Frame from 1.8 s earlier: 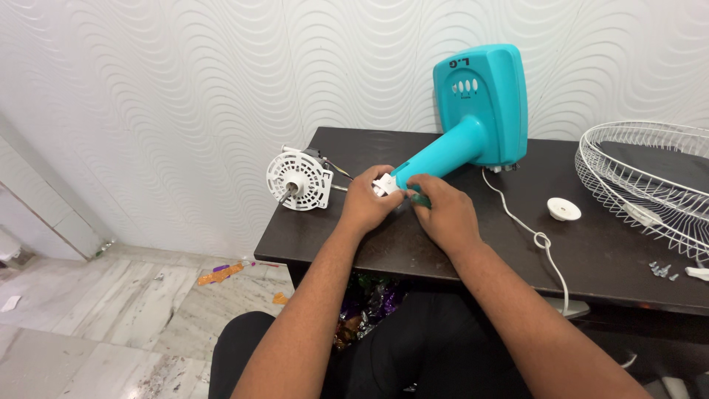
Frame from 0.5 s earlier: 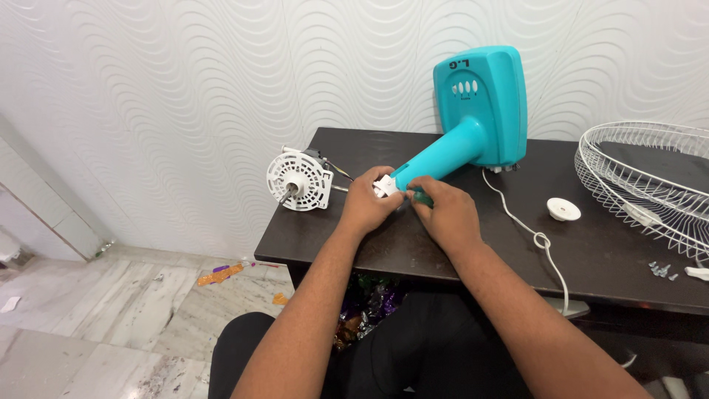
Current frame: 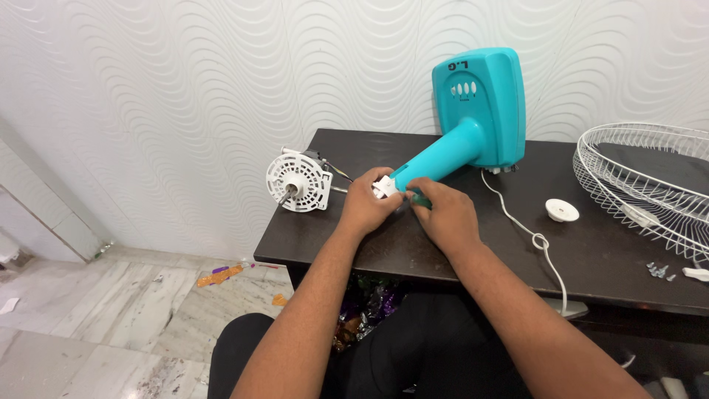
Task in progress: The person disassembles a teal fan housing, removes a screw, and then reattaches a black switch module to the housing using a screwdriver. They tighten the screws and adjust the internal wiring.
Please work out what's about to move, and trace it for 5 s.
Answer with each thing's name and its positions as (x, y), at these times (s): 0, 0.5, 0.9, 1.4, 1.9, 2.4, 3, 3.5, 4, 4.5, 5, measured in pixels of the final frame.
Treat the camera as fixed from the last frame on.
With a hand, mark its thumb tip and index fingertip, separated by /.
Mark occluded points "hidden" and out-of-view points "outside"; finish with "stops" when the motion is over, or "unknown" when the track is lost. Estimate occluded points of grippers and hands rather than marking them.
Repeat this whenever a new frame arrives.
teal fan housing: (465, 136) (466, 136) (465, 137) (465, 138) (468, 134) (493, 147) (484, 148) (491, 146) (489, 140) (487, 137) (482, 133)
green screwdriver: (420, 199) (419, 201) (420, 200) (420, 201) (428, 197) (439, 190) (451, 174) (456, 172) (451, 173) (451, 174) (460, 183)
left hand: (401, 197)/(393, 176) (401, 196)/(393, 176) (400, 197)/(392, 176) (399, 197)/(393, 175) (399, 197)/(390, 173) (392, 200)/(399, 174) (392, 201)/(398, 170) (374, 184)/(367, 206) (383, 178)/(386, 181) (386, 182)/(385, 180) (386, 185)/(379, 175)
right hand: (408, 197)/(411, 187) (409, 200)/(410, 187) (409, 199)/(411, 188) (409, 200)/(410, 188) (409, 188)/(418, 195) (420, 173)/(422, 200) (428, 163)/(426, 181) (433, 162)/(435, 181) (426, 163)/(432, 178) (427, 166)/(434, 180) (445, 169)/(439, 176)

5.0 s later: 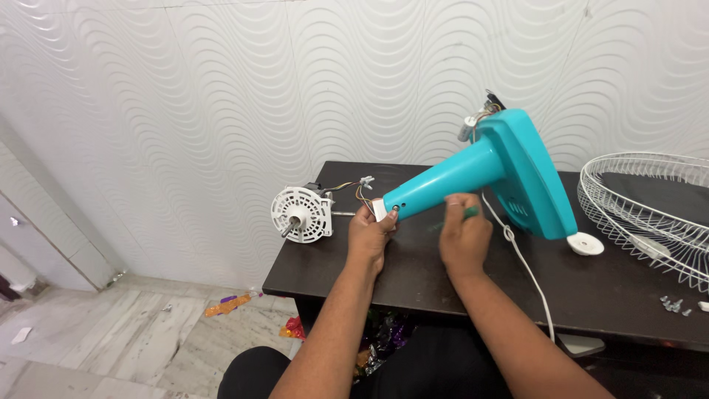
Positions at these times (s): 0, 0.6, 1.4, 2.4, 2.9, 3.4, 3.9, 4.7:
green screwdriver: (469, 212) (425, 225) (417, 229) (422, 230) (420, 230) (425, 234) (427, 230) (427, 237)
right hand: (453, 198)/(448, 204) (414, 220)/(422, 216) (408, 229)/(414, 221) (420, 239)/(429, 227) (415, 237)/(426, 226) (419, 238)/(432, 225) (425, 229)/(435, 235) (422, 240)/(433, 234)

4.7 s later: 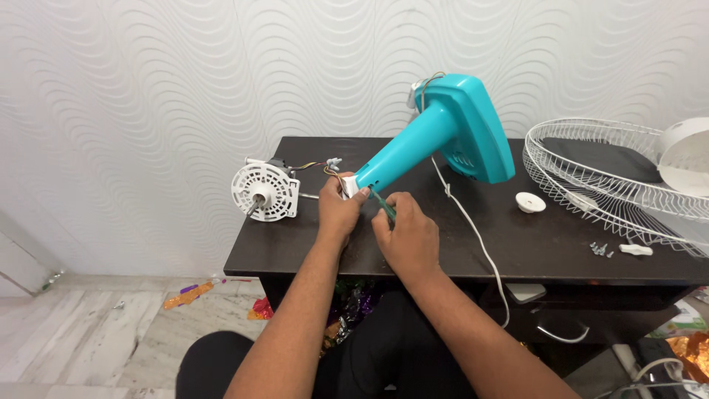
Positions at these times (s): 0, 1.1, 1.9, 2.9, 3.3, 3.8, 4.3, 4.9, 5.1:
teal fan housing: (443, 123) (442, 126) (428, 114) (432, 118) (426, 116) (432, 121) stops
right hand: (381, 210)/(391, 203) (381, 209)/(389, 203) (388, 197)/(389, 200) (387, 199)/(380, 211) (389, 206)/(391, 206) (382, 205)/(375, 211) (387, 197)/(377, 201) (387, 204)/(390, 206) (382, 202)/(387, 209)

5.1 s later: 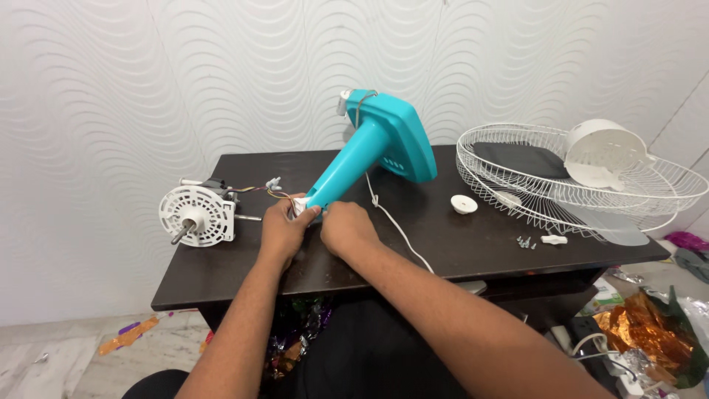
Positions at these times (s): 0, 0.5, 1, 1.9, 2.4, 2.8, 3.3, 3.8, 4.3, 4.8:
teal fan housing: (374, 136) (377, 138) (369, 136) (364, 135) (375, 140) (375, 141) (393, 163) (377, 190) (339, 207) (341, 206)
green screwdriver: (325, 213) (324, 219) (323, 217) (393, 224) (442, 229) stops
white fan motor: (197, 214) (197, 214) (197, 214) (197, 214) (197, 214) (197, 214) (197, 214) (200, 203) (253, 173) (226, 168)
left hand: (317, 207)/(307, 195) (320, 211)/(310, 198) (309, 203)/(307, 198) (288, 192)/(295, 198) (287, 190)/(295, 206) (271, 188)/(287, 203) (291, 221)/(276, 207) (194, 209)/(179, 201) (255, 183)/(247, 171) (268, 155)/(260, 143)
right hand: (327, 217)/(334, 223) (329, 218)/(320, 228) (331, 222)/(333, 222) (438, 215)/(446, 204) (413, 167)/(435, 158) (404, 174)/(439, 189) (405, 212)/(426, 228) (361, 256)/(369, 235) (289, 281)/(291, 253) (289, 285)/(292, 253)

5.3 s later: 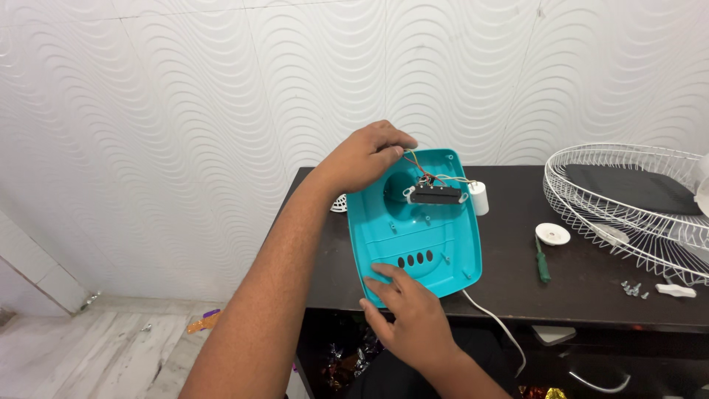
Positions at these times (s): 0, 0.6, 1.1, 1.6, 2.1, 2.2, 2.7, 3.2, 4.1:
teal fan housing: (415, 226) (404, 228) (414, 234) (415, 226) (409, 232) (404, 232) (384, 229) (398, 237) (402, 231)
black switch module: (435, 195) (410, 196) (421, 221) (417, 228) (415, 223) (410, 224) (398, 232) (412, 235) (374, 233)
white cylindrical capacitor: (479, 198) (479, 198) (479, 198) (479, 198) (479, 198) (479, 198) (459, 212) (448, 187) (395, 272)
left hand: (397, 151)/(411, 146) (385, 140)/(382, 139) (385, 164)/(394, 147) (381, 178)/(362, 145) (400, 231)/(375, 203) (396, 232)/(372, 204) (381, 240)/(354, 209) (385, 243)/(357, 209) (367, 250)/(350, 218)
right hand: (366, 306)/(368, 282) (422, 214)/(440, 182) (424, 231)/(429, 213) (421, 235)/(423, 218) (419, 233)/(418, 214) (417, 236)/(419, 215) (413, 247)/(432, 219) (453, 211)/(442, 185) (433, 214)/(419, 207)

